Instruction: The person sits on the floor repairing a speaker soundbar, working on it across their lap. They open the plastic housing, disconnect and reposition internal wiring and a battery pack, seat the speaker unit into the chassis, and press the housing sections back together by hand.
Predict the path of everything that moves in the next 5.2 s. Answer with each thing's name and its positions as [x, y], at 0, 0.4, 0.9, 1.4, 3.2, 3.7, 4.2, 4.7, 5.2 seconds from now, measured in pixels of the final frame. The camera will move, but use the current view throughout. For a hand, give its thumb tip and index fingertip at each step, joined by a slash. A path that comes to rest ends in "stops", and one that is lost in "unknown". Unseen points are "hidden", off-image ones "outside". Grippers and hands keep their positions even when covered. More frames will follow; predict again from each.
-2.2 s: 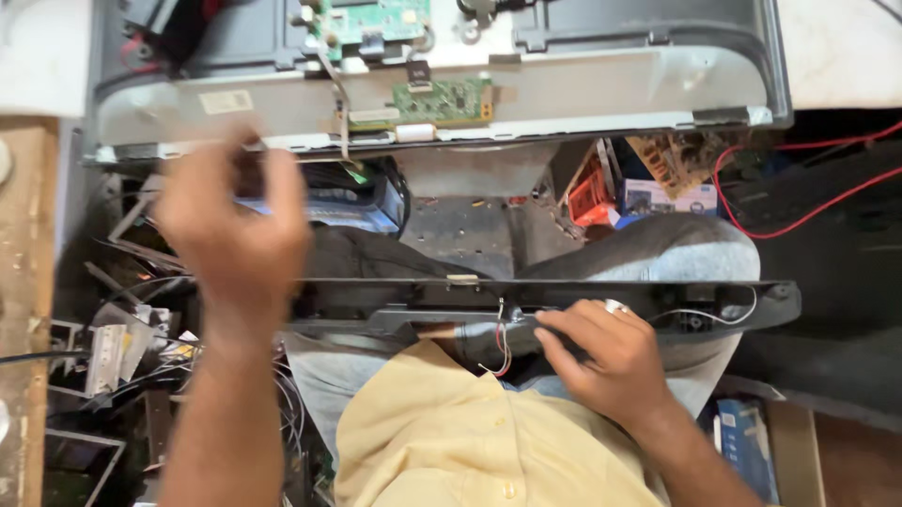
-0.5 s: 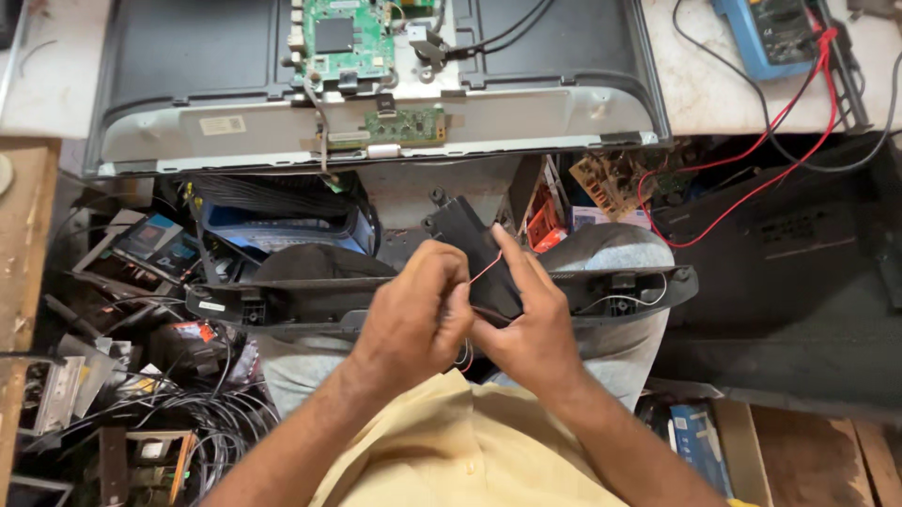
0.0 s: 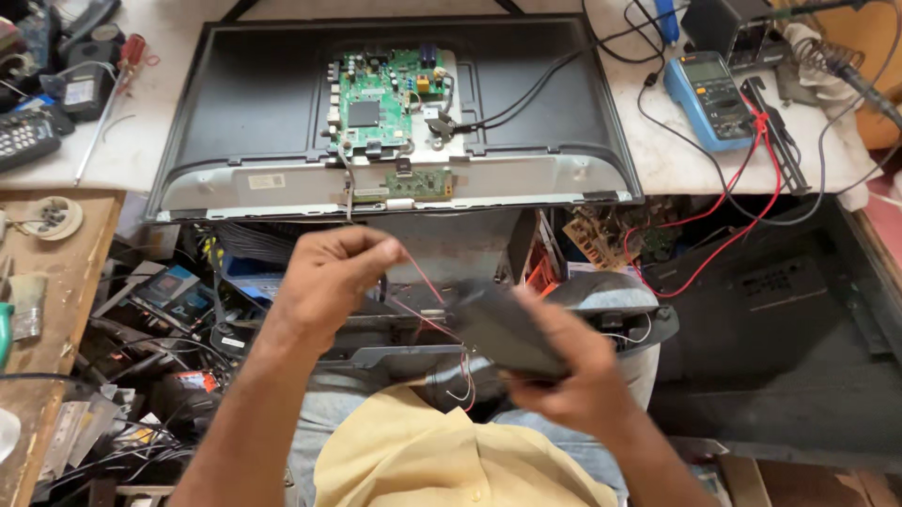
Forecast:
long black plastic housing: [409, 341] [409, 341] [442, 317] [431, 311] [432, 334] [432, 334] [432, 334] [441, 340] [441, 340]
black speaker unit with red wire: [510, 332] [533, 290] [568, 288] [539, 273] [537, 314] [475, 323] [549, 343] stops
black speaker unit with red wire: [512, 272] [552, 272] [588, 269] [553, 262] hidden hidden hidden hidden hidden
left hand: [410, 253]/[420, 264] [269, 142]/[269, 144] [368, 371]/[371, 290] [357, 354]/[367, 293] [403, 254]/[385, 222] [473, 330]/[481, 311] [535, 370]/[546, 328] [537, 365]/[548, 326] [539, 361]/[550, 325]
right hand: [516, 365]/[528, 289] [530, 325]/[539, 279] [553, 325]/[581, 264] [530, 308]/[553, 251] [557, 338]/[540, 308] [533, 418]/[526, 389] [574, 379]/[604, 339] [574, 388]/[587, 341] [575, 386]/[585, 343]

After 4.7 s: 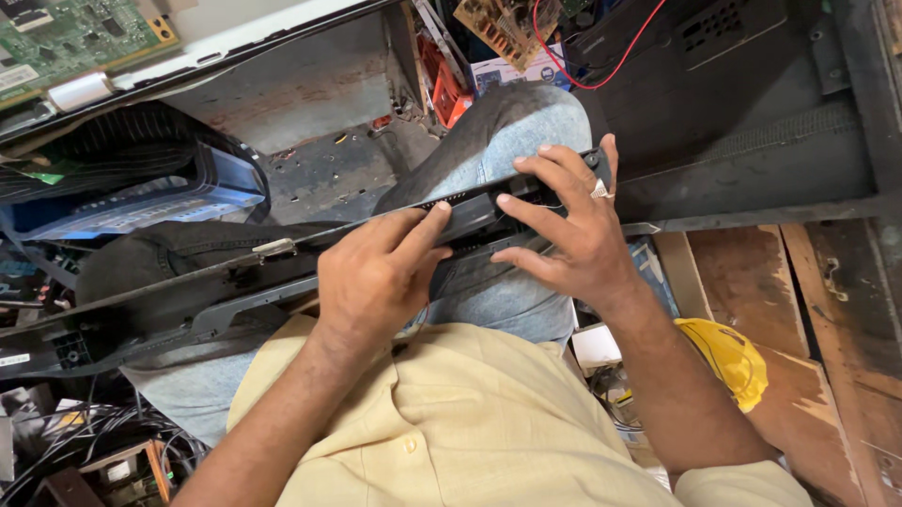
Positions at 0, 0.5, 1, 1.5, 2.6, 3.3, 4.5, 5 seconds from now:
long black plastic housing: [299, 279] [300, 276] [303, 272] [306, 268] [318, 268] [321, 268] [313, 262] [293, 277]
black speaker unit with red wire: [451, 225] [451, 223] [455, 218] [458, 220] [461, 224] [454, 233] [468, 231] [447, 250]
left hand: [444, 257]/[444, 206] [445, 250]/[447, 202] [448, 245]/[449, 198] [434, 245]/[448, 194] [441, 254]/[453, 205] [442, 261]/[484, 206] [432, 265]/[462, 208] [425, 270]/[433, 233]
right hand: [497, 262]/[502, 205] [498, 258]/[501, 204] [497, 256]/[502, 199] [493, 251]/[505, 193] [509, 205]/[532, 190] [510, 219]/[513, 216] [509, 226]/[506, 215] [489, 231]/[490, 218]

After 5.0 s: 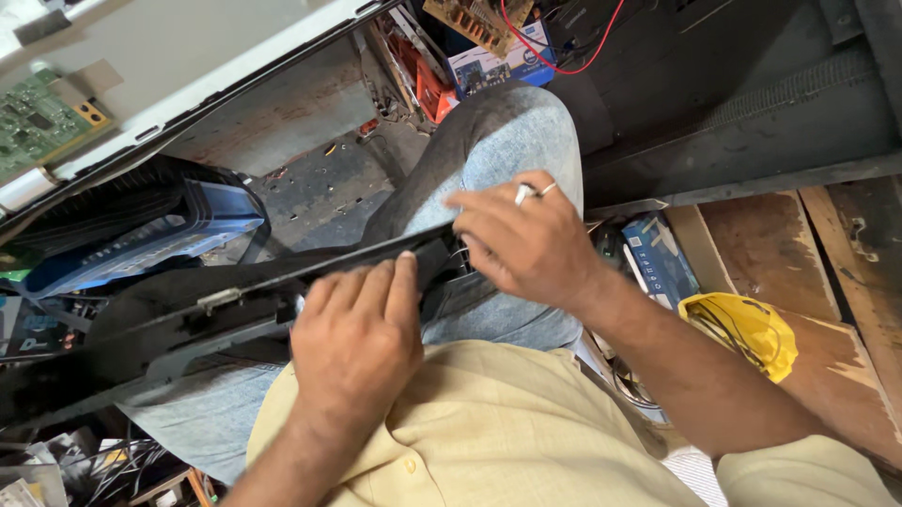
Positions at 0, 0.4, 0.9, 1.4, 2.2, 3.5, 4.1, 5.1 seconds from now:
long black plastic housing: [275, 307] [271, 346] [264, 340] stops
black speaker unit with red wire: [423, 265] [404, 291] [406, 317] [397, 333] [392, 331] [383, 293] [395, 275] [401, 255]
left hand: [403, 287]/[406, 250] [401, 320]/[379, 288] [407, 349]/[386, 298] [393, 373]/[374, 320] [391, 364]/[371, 310] [420, 387]/[427, 348] [283, 377]/[286, 356] outside
right hand: [466, 238]/[463, 226] [487, 211]/[485, 207] [494, 261]/[490, 247] [489, 288]/[481, 271] [459, 295]/[446, 278] [436, 299]/[424, 264] [441, 279]/[433, 244] [440, 254]/[453, 216]

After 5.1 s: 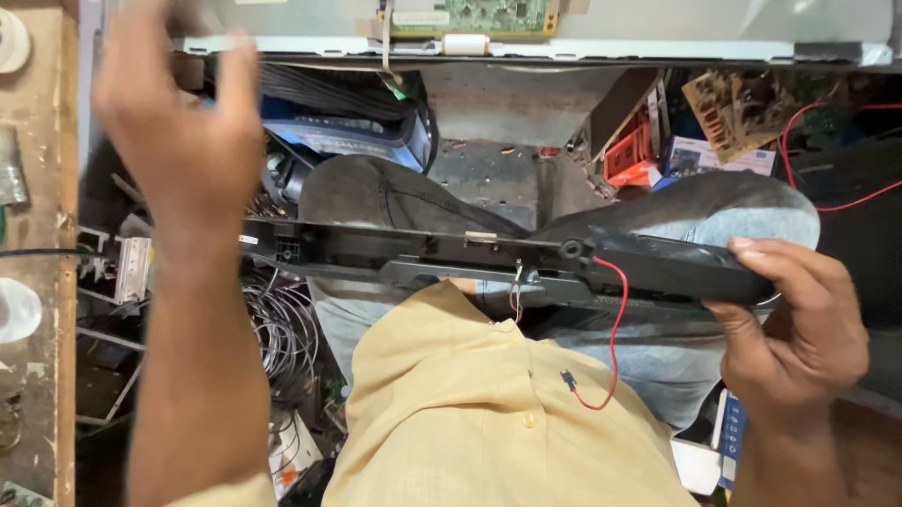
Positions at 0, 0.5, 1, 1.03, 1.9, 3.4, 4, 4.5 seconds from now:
long black plastic housing: [486, 262] [486, 262] [486, 262] [486, 262] [486, 262] [552, 259] [534, 270] [554, 283]
black speaker unit with red wire: [662, 268] [666, 268] [653, 263] [650, 263] [622, 280] [628, 267] [619, 266] [618, 280]
right hand: [702, 287]/[747, 263] [705, 286]/[750, 258] [690, 286]/[723, 261] [690, 288]/[721, 265] [660, 301]/[681, 274] [674, 293]/[702, 274] [684, 294]/[698, 272] [698, 293]/[677, 262]

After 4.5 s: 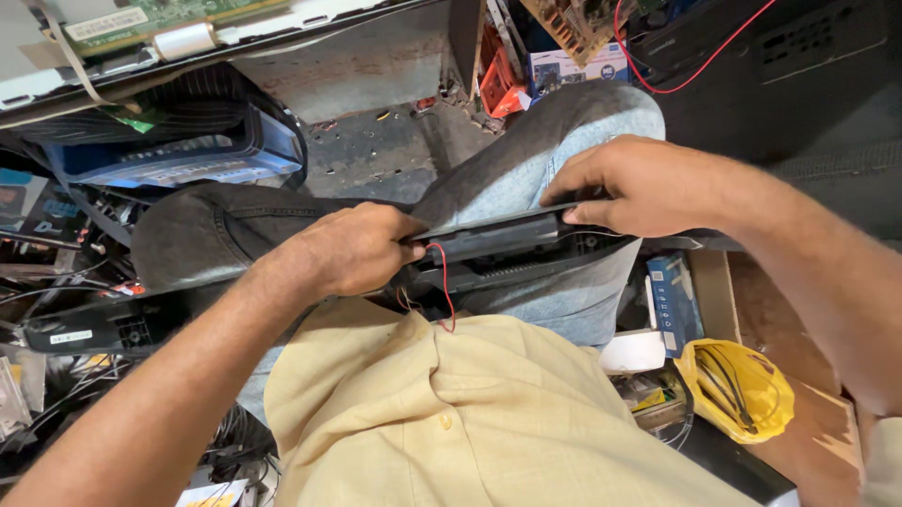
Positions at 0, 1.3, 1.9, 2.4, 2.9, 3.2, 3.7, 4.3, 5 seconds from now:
long black plastic housing: [430, 265] [450, 280] [452, 288] [412, 289] [416, 288] [416, 286] [418, 287] [408, 285] [398, 293]
black speaker unit with red wire: [493, 237] [493, 250] [494, 254] [480, 260] [478, 264] [478, 263] [479, 264] [475, 256] [470, 262]
left hand: [422, 252]/[425, 236] [429, 267]/[412, 259] [430, 271]/[412, 256] [399, 264]/[394, 248] [400, 265]/[395, 251] [399, 269]/[397, 252] [400, 269]/[400, 247] [395, 266]/[400, 245] [388, 275]/[407, 243]
right hand: [568, 225]/[542, 198] [564, 235]/[532, 218] [561, 244]/[539, 221] [556, 257]/[528, 221] [548, 264]/[521, 230] [545, 263]/[520, 228] [546, 261]/[535, 236] [545, 260]/[523, 230] [546, 259]/[521, 225]

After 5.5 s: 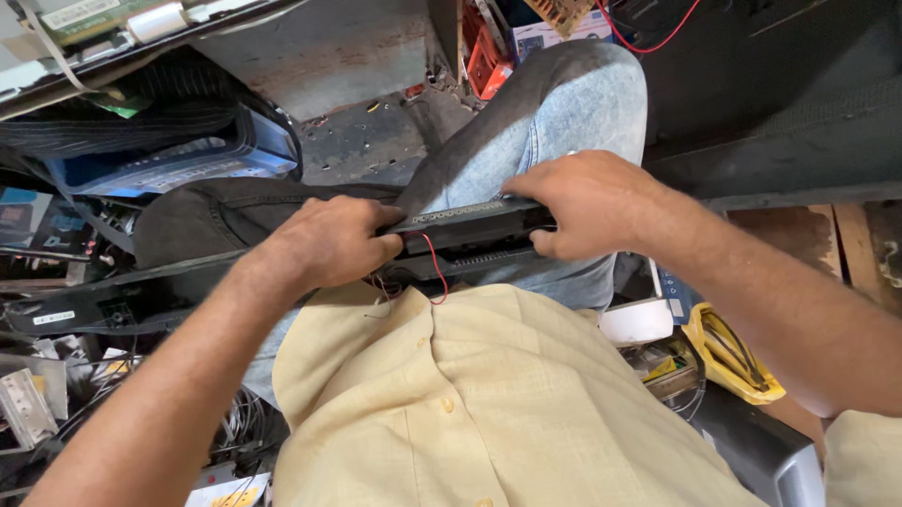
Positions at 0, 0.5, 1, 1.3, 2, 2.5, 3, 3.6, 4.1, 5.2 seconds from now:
long black plastic housing: [402, 262] [401, 260] [354, 234] [301, 241] stops
black speaker unit with red wire: [468, 230] [465, 226] [458, 201] [439, 196] stops
left hand: [396, 244]/[396, 215] [388, 254]/[389, 219] [332, 208]/[340, 161] [366, 299]/[361, 287] [369, 268]/[358, 264] [385, 232]/[376, 224] [385, 237]/[377, 225] [384, 246]/[378, 229] [382, 244]/[377, 228] [390, 243]/[380, 230]
right hand: [537, 239]/[510, 192] [522, 239]/[513, 195] [510, 210]/[518, 161] [480, 228]/[441, 212] [448, 265]/[439, 251] [439, 239]/[424, 219] [428, 232]/[421, 218] [409, 235]/[407, 224] [408, 233]/[408, 225] [408, 224]/[408, 224]

